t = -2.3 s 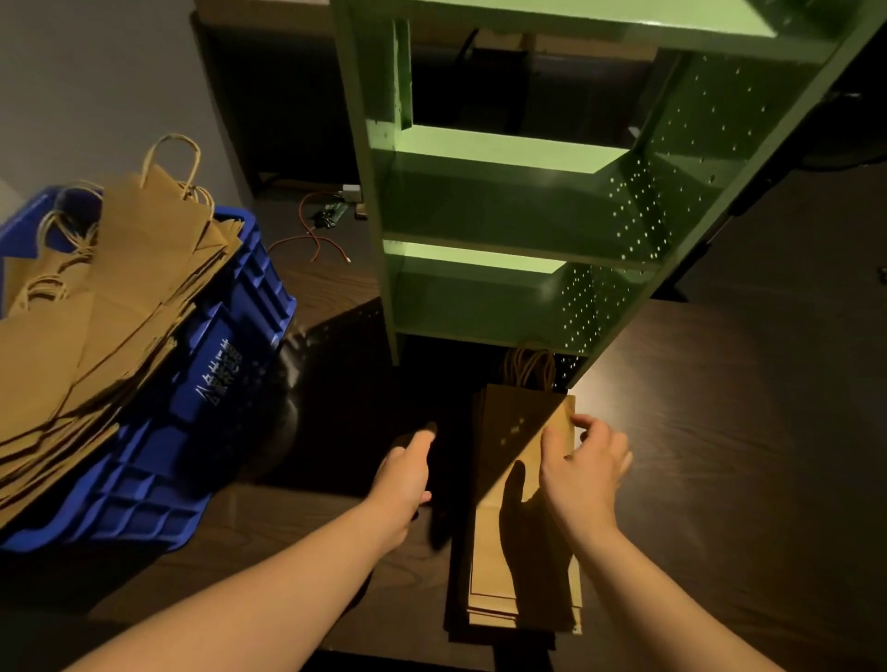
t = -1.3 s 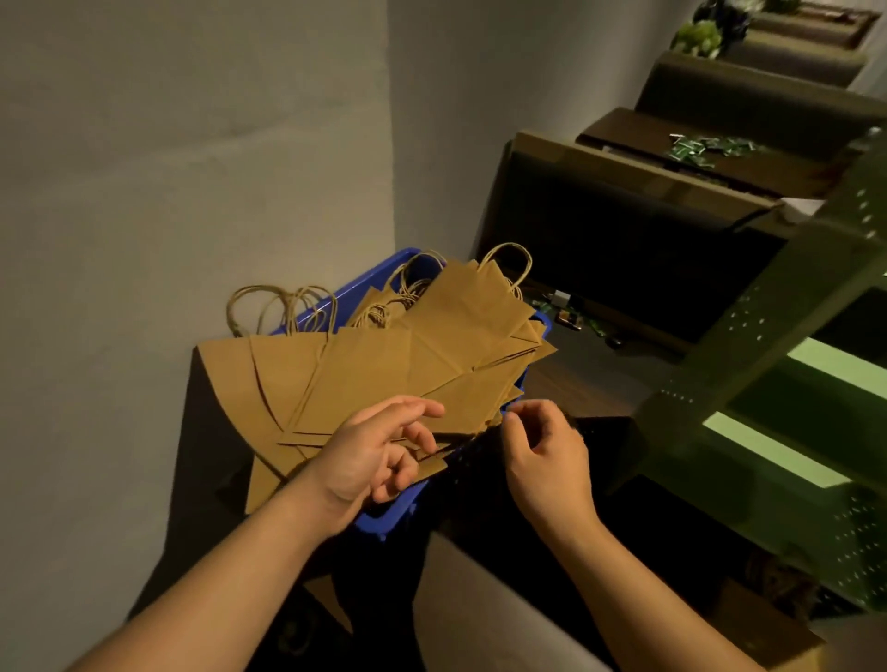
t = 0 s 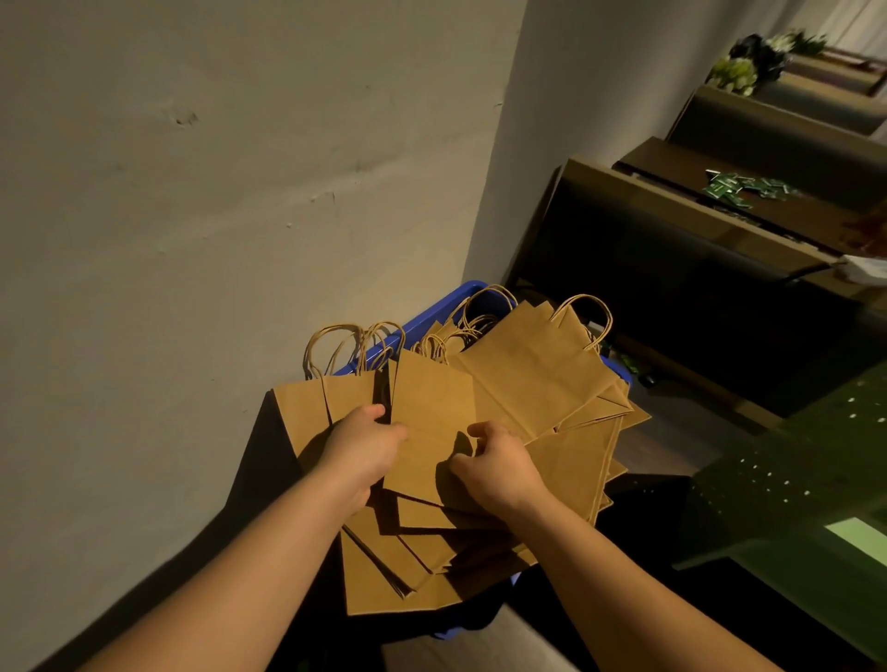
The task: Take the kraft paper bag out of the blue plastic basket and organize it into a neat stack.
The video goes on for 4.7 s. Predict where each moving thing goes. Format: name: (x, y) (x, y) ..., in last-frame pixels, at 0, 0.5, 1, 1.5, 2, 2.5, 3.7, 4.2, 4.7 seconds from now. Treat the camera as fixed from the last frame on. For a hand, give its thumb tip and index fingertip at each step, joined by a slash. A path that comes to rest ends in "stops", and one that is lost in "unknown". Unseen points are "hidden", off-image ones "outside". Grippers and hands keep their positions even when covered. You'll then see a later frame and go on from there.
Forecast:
bunch of narrow kraft paper bags: (430, 427) (426, 434) (435, 446) (421, 437) (349, 472) (307, 499) (374, 472) (607, 504) outside
left hand: (407, 423)/(381, 398) (400, 442)/(386, 408) (407, 404)/(386, 403) (408, 421)/(398, 396) (339, 446)/(337, 417) (304, 471)/(295, 424) (357, 451)/(356, 406) (576, 445)/(523, 389) outside
right hand: (451, 458)/(468, 425) (451, 418)/(483, 417) (458, 439)/(454, 415) (471, 415)/(460, 417) (487, 428)/(487, 433) (350, 519)/(396, 465) (444, 427)/(417, 431) (645, 483)/(630, 464) outside

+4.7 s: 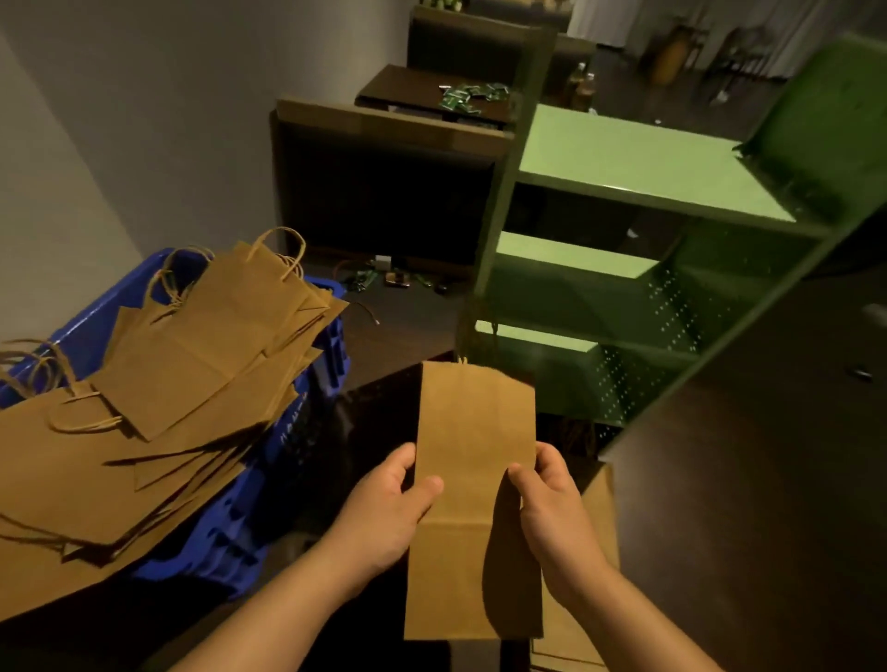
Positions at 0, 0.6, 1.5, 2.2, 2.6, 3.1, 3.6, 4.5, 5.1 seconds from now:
bunch of narrow kraft paper bags: (474, 502) (587, 582) (599, 574) (540, 500) (540, 500) hidden hidden hidden hidden
stack of wide kraft paper bags: (201, 339) (201, 339) (201, 339) (201, 339) (201, 339) (180, 331) (176, 328) (88, 383) (46, 389)
left hand: (442, 470)/(453, 453) (550, 550)/(536, 524) (526, 507)/(512, 516) (313, 408)/(324, 413) (107, 392)/(120, 395) (199, 417)/(157, 373) (130, 401)/(142, 372) outside (19, 441)/(9, 429)
right hand: (512, 457)/(505, 443) (612, 548)/(616, 533) (607, 513)/(620, 489) (377, 405)/(371, 404) (272, 348)/(267, 346) (247, 347)/(242, 343) (294, 312)/(314, 294) (305, 301)/(315, 293) (279, 292)/(282, 299)

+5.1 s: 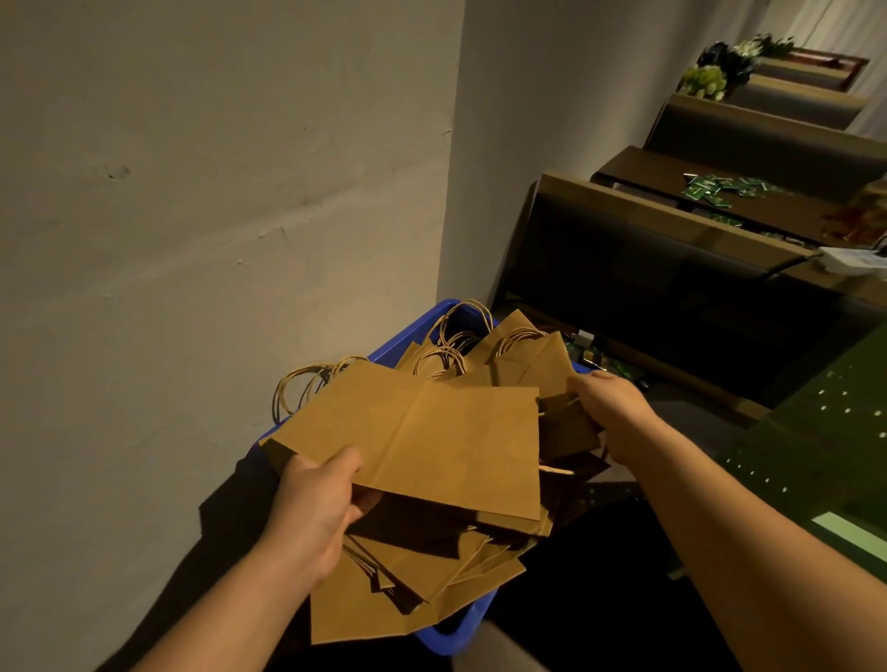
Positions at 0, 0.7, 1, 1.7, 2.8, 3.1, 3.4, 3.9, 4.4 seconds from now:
stack of wide kraft paper bags: (416, 436) (412, 433) (437, 429) (431, 493) (546, 506) (555, 510) (550, 508) (568, 489) (541, 473)
wide kraft paper bag: hidden hidden hidden hidden (469, 417) (469, 417) (468, 428) (449, 429) (428, 431)
left hand: (366, 462)/(358, 446) (417, 477)/(420, 469) (327, 412)/(368, 429) (376, 496)/(372, 468) (423, 436)/(429, 440) (450, 457)/(413, 425) (418, 482)/(408, 419) (440, 456)/(435, 435) (439, 435)/(440, 405)
right hand: (569, 383)/(569, 390) (476, 467)/(463, 432) (477, 491)/(452, 452) (522, 437)/(510, 387) (619, 516)/(621, 506) (632, 516)/(619, 518) (628, 502)/(616, 514) (657, 478)/(630, 476) (619, 458)/(604, 448)

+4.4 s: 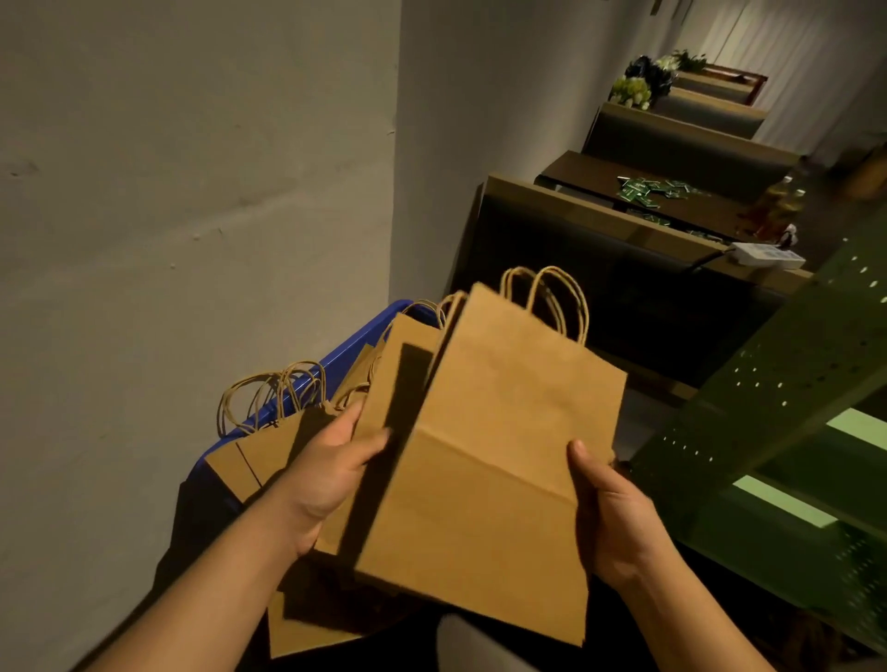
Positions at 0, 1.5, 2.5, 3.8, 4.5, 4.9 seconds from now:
stack of wide kraft paper bags: (496, 464) (529, 499) (511, 508) (261, 545) (305, 530) (318, 527)
pair of wide kraft paper bags: hidden hidden (456, 357) (482, 383) (535, 281) (471, 395)
left hand: (394, 434)/(394, 404) (400, 458)/(399, 432) (475, 527)/(471, 485) (148, 619)/(211, 515) (195, 586)/(250, 483) (214, 582)/(266, 482)
right hand: (566, 442)/(553, 435) (593, 479)/(577, 489) (564, 493)/(578, 500) (525, 398)/(546, 384) (585, 336)/(588, 317) (500, 403)/(506, 399)

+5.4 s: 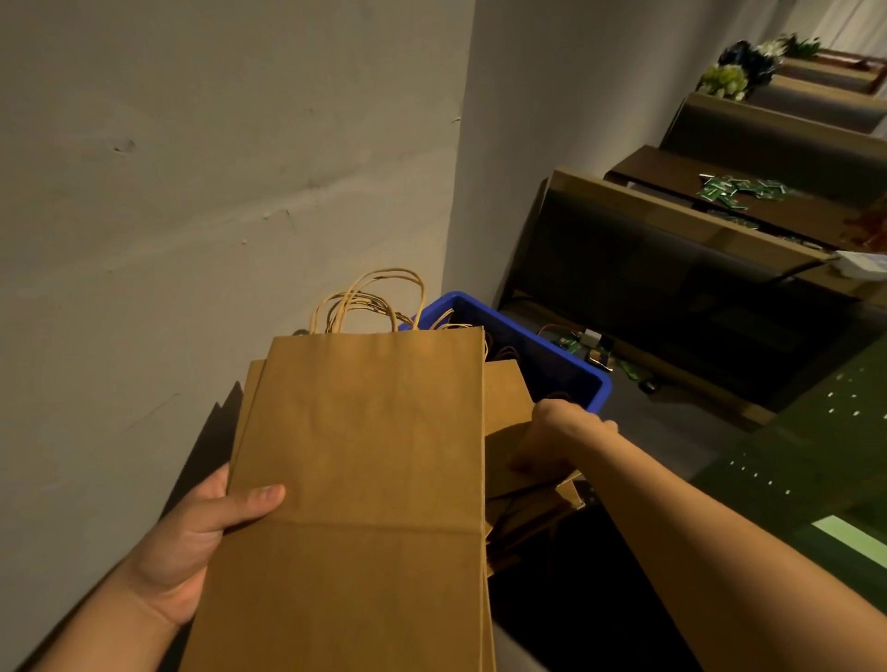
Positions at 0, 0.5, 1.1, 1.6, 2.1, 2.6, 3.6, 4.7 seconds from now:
stack of wide kraft paper bags: (358, 510) (361, 518) (372, 506) (375, 499) (421, 502) (442, 477) (603, 531) (628, 517)
pair of wide kraft paper bags: (510, 423) (519, 432) (588, 367) (647, 364) (462, 486) hidden hidden hidden
pair of wide kraft paper bags: hidden hidden hidden hidden hidden hidden (354, 433) (470, 316)
left hand: (269, 542)/(316, 462) (284, 543)/(324, 463) (324, 505)/(336, 443) (345, 487)/(340, 446) (348, 420)/(349, 426) (390, 442)/(381, 406) (434, 494)/(407, 453) (422, 324)/(429, 353)
right hand: (507, 462)/(535, 454) (511, 443)/(532, 427) (642, 375)/(638, 373) (711, 368)/(699, 391) (521, 483)/(524, 442) (509, 476)/(510, 448) (663, 531)/(678, 499) (712, 539)/(728, 503)

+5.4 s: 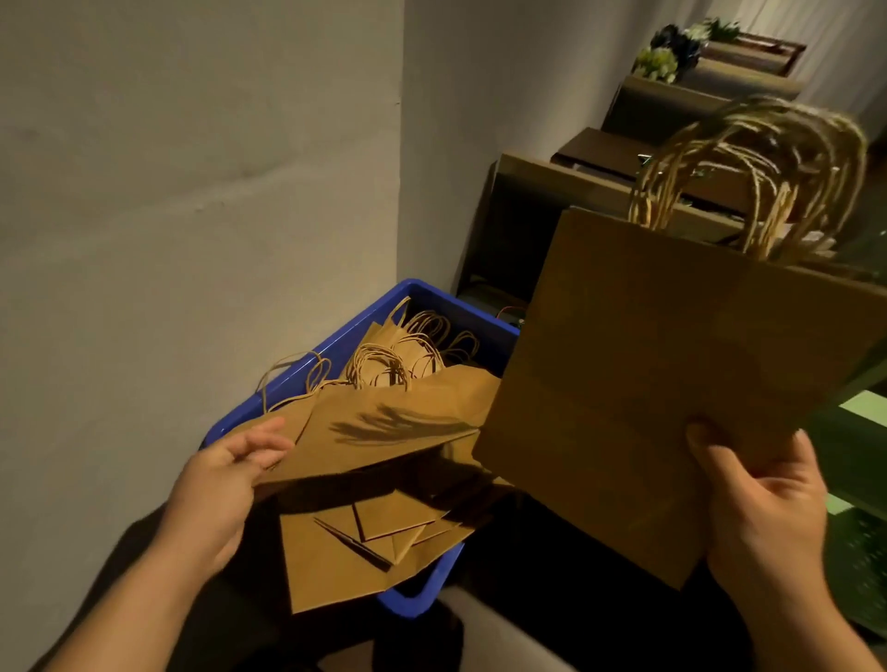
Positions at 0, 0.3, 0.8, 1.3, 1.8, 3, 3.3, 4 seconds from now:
stack of wide kraft paper bags: (665, 388) (637, 393) (620, 448) (587, 474) (460, 515) (553, 582) (614, 643) outside
pair of wide kraft paper bags: (367, 427) (367, 419) (383, 435) (365, 451) (331, 537) hidden hidden hidden
left hand: (271, 474)/(295, 441) (305, 445)/(290, 405) (331, 439)/(318, 426) (326, 460)/(335, 418) (400, 455)/(358, 413) (539, 513)/(482, 438) (605, 593)/(535, 496) (557, 640)/(512, 590)
right hand: (696, 422)/(737, 389) (691, 422)/(708, 374) (669, 447)/(684, 409) (636, 470)/(637, 447) (514, 499)/(538, 507) (633, 553)/(631, 542) (690, 623)/(696, 606) outside

